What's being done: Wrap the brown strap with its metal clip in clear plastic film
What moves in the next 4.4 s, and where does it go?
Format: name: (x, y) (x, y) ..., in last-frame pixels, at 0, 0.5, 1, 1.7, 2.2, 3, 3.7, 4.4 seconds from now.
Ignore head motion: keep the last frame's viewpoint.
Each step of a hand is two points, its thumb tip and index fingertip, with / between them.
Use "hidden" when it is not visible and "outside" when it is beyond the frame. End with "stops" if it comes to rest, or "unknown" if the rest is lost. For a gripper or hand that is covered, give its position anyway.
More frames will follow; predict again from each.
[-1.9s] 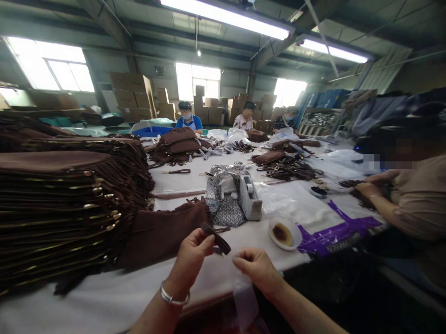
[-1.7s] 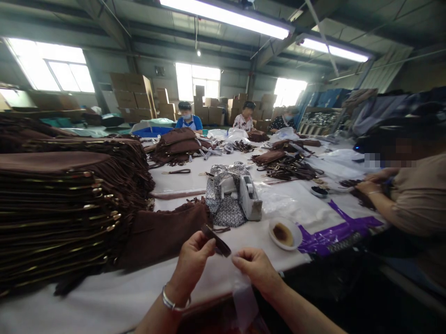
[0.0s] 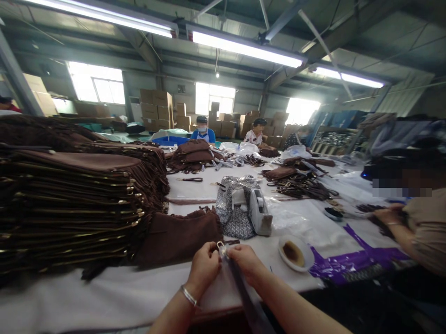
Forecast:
brown strap with metal clip: (238, 282) (240, 281) (241, 279) (234, 277) (222, 282) (204, 288) (231, 288) (217, 287)
clear plastic film: (240, 289) (242, 286) (243, 284) (236, 279) (224, 284) (207, 291) (232, 291) (216, 290)
left hand: (221, 252)/(220, 245) (228, 252)/(224, 243) (227, 253)/(225, 249) (217, 243)/(216, 252) (231, 255)/(230, 255) (202, 330)/(194, 329) (231, 254)/(234, 269) (226, 246)/(225, 254)
right hand: (226, 253)/(227, 258) (229, 255)/(228, 258) (228, 251)/(229, 254) (221, 247)/(225, 247) (224, 243)/(224, 245) (226, 243)/(228, 245) (226, 244)/(227, 247) (225, 245)/(227, 250)

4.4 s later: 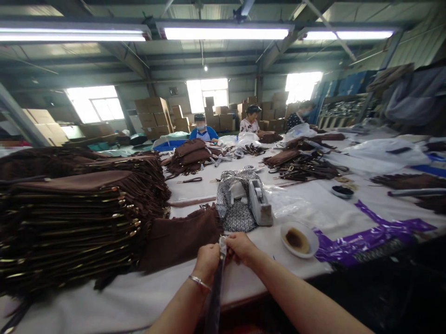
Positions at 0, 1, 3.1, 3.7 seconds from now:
brown strap with metal clip: (217, 283) (218, 279) hidden (205, 308)
clear plastic film: (217, 286) (219, 281) hidden (203, 319)
left hand: (224, 242)/(224, 250) (223, 249)/(223, 262) unknown

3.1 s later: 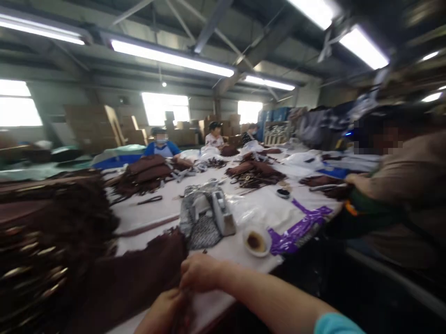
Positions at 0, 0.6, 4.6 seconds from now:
brown strap with metal clip: hidden outside (181, 288)
clear plastic film: hidden outside (182, 281)

